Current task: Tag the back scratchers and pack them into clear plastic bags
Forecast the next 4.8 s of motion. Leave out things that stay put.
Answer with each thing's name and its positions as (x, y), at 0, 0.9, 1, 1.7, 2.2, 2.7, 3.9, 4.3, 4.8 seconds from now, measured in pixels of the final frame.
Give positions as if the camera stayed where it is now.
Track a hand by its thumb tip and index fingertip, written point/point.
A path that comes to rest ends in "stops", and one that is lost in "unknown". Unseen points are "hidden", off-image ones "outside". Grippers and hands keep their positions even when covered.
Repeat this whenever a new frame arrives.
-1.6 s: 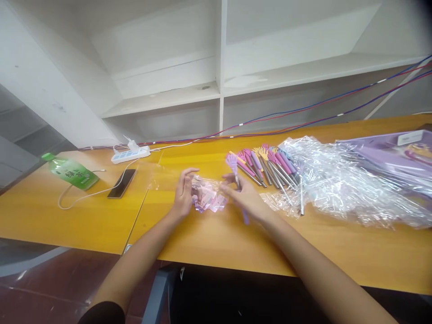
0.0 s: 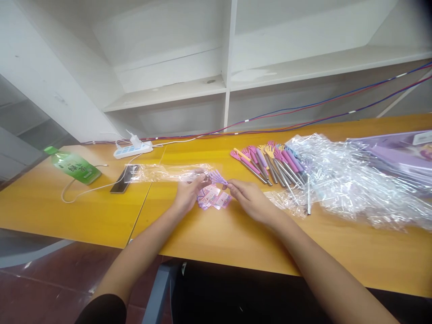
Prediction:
purple back scratcher: (228, 184) (233, 183) (233, 184) (228, 187) (223, 188) (212, 177) (201, 177) (192, 178) (195, 181)
clear plastic bag: (169, 173) (179, 170) (178, 170) (200, 173) (202, 172) (191, 167) (175, 169) (178, 172) (192, 179)
left hand: (207, 174)/(204, 171) (205, 172)/(207, 175) (207, 174)/(209, 176) (219, 187)/(213, 174) (214, 180)/(212, 180) (209, 177)/(203, 171) (210, 181)/(206, 172) (220, 188)/(215, 180) (231, 204)/(226, 193)
right hand: (228, 185)/(227, 195) (232, 182)/(233, 193) (232, 182)/(234, 194) (224, 187)/(226, 186) (222, 188)/(224, 178) (225, 185)/(226, 187) (228, 187)/(231, 182) (225, 190)/(223, 190) (222, 198)/(217, 183)

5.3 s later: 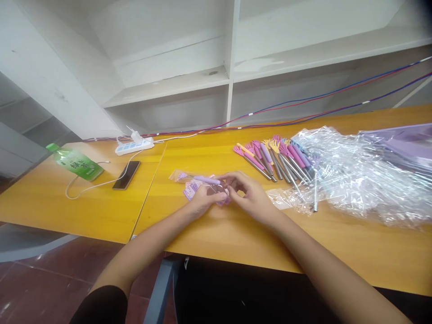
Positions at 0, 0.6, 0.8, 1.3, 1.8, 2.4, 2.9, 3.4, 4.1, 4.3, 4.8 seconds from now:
purple back scratcher: (200, 179) (189, 169) (194, 168) (205, 172) (204, 172) (230, 208) (223, 226) (223, 232) (214, 223) (215, 223) (218, 228)
clear plastic bag: (196, 180) (187, 167) (192, 165) (201, 168) (201, 169) (230, 202) (223, 223) (222, 225) (214, 218) (215, 219) (218, 222)
left hand: (228, 194)/(228, 190) (205, 168)/(206, 168) (213, 174)/(212, 173) (231, 201)/(229, 191) (228, 197)/(226, 191) (231, 225)/(236, 224) (219, 181)/(218, 173) (203, 169)/(202, 168) (213, 177)/(206, 161) (217, 181)/(211, 162) (211, 179)/(214, 166)
right hand: (228, 188)/(219, 181) (231, 188)/(223, 180) (224, 192)/(223, 192) (224, 190)/(224, 185) (225, 188)/(228, 190) (224, 188)/(228, 190) (214, 209)/(216, 207) (213, 218)/(216, 214) (220, 202)/(222, 191) (226, 205)/(225, 189) (233, 189)/(237, 189)

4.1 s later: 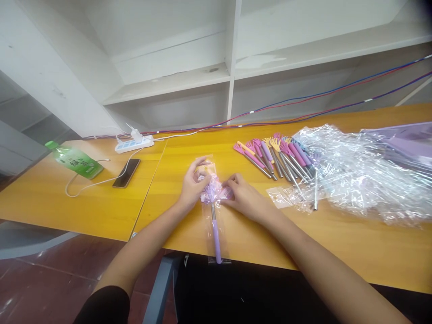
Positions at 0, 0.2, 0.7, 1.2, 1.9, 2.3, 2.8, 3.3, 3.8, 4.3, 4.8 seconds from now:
purple back scratcher: (215, 221) (216, 221) (218, 225) (222, 235) (222, 237) (222, 236) (222, 228) (223, 236) (223, 216) (371, 173) outside
clear plastic bag: (215, 216) (216, 217) (218, 220) (222, 230) (222, 233) (222, 232) (222, 226) (223, 232) (223, 214) (366, 165) outside
pink paper tag: hidden hidden (230, 190) (231, 171) (225, 182) (224, 186) (222, 182) (225, 183) (214, 168) (328, 112) outside
left hand: (214, 175)/(207, 159) (217, 179)/(211, 160) (212, 177)/(215, 164) (211, 174)/(224, 171) (211, 174)/(226, 172) (226, 189)/(225, 167) (222, 182)/(224, 177) (225, 185)/(215, 181) (210, 173)/(204, 169) (211, 174)/(209, 164) (217, 184)/(219, 178)
right hand: (221, 200)/(222, 189) (226, 203)/(225, 187) (234, 187)/(237, 187) (235, 170)/(239, 174) (232, 182)/(229, 180) (230, 183)/(226, 170) (236, 182)/(226, 185) (225, 186)/(233, 179) (227, 185)/(225, 179) (350, 162)/(348, 174) outside

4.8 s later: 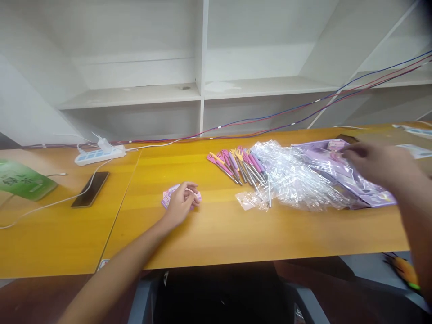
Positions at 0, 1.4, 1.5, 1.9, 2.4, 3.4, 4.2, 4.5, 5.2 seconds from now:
pink back scratcher with telescopic metal shaft: hidden hidden hidden (227, 180) (225, 170) (224, 188) (221, 189) (221, 189) (212, 192)
pink handle grip: hidden (214, 168) (214, 168) (218, 169) (222, 165) (218, 182) (215, 185) (215, 186) (207, 185)
left hand: (195, 195)/(197, 188) (195, 198)/(201, 198) (194, 197)/(201, 194) (194, 198)/(205, 193) (196, 199)/(190, 197) (183, 201)/(174, 198) (188, 204)/(178, 199) (189, 200)/(178, 199) (206, 198)/(202, 198)

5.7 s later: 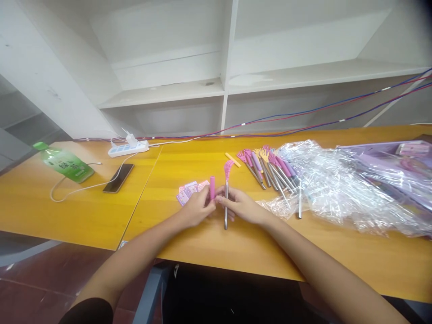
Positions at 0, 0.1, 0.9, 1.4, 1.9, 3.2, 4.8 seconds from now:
pink back scratcher with telescopic metal shaft: (227, 193) (231, 187) (256, 171) (257, 173) (259, 173) (238, 190) (226, 201)
pink handle grip: (213, 189) (212, 188) (214, 186) (217, 192) (215, 192) (208, 193) (158, 191)
left hand: (216, 201)/(217, 198) (210, 199)/(214, 201) (211, 192)/(215, 192) (216, 194)/(221, 191) (216, 195)/(223, 187) (215, 196)/(217, 191) (172, 195)/(172, 199)
right hand: (216, 196)/(214, 196) (224, 186)/(220, 186) (256, 162)/(255, 171) (256, 163)/(252, 174) (253, 169)/(244, 178) (242, 175)/(241, 189) (276, 206)/(274, 212)

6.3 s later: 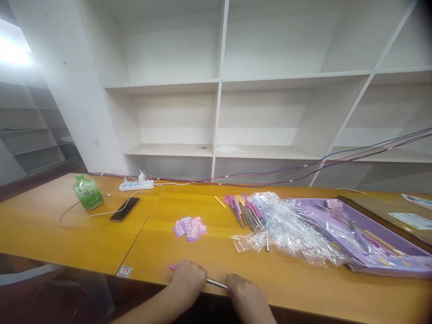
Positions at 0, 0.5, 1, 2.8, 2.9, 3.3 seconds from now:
pink back scratcher with telescopic metal shaft: (219, 284) (256, 293) (241, 245) (249, 246) (243, 237) (212, 215)
pink handle grip: (184, 273) (145, 251) (158, 228) (157, 230) (170, 229) (194, 222)
left hand: (190, 274)/(193, 275) (155, 251)/(158, 256) (171, 231)/(173, 235) (170, 232)/(168, 234) (183, 231)/(183, 230) (204, 220)/(202, 223)

